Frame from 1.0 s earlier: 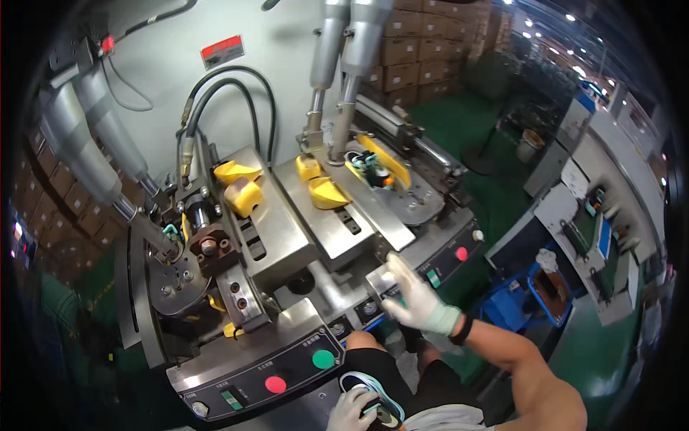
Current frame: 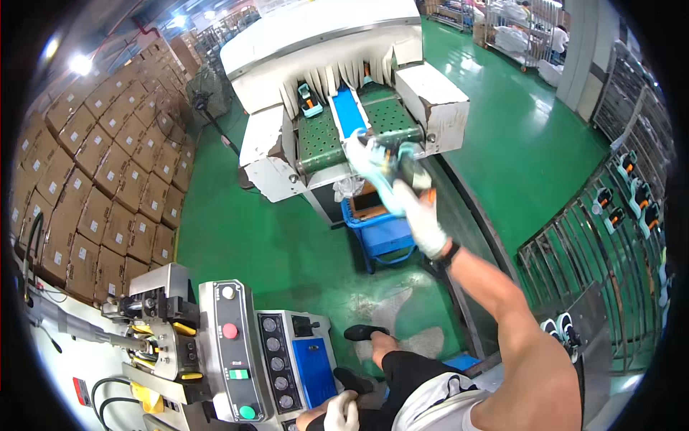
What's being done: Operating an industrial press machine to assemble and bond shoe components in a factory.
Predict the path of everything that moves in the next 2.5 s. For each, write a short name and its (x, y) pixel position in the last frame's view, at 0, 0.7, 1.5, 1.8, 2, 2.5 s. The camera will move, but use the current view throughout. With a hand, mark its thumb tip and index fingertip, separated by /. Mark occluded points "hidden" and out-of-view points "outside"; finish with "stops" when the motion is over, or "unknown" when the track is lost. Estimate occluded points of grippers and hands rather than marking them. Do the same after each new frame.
left hand: (356, 404)/(349, 394) (340, 429)/(334, 425) unknown
right hand: (388, 202)/(393, 183) (404, 165)/(404, 160) outside/(329, 427) outside/(326, 426) (320, 426)/(322, 420) (318, 424)/(322, 420)

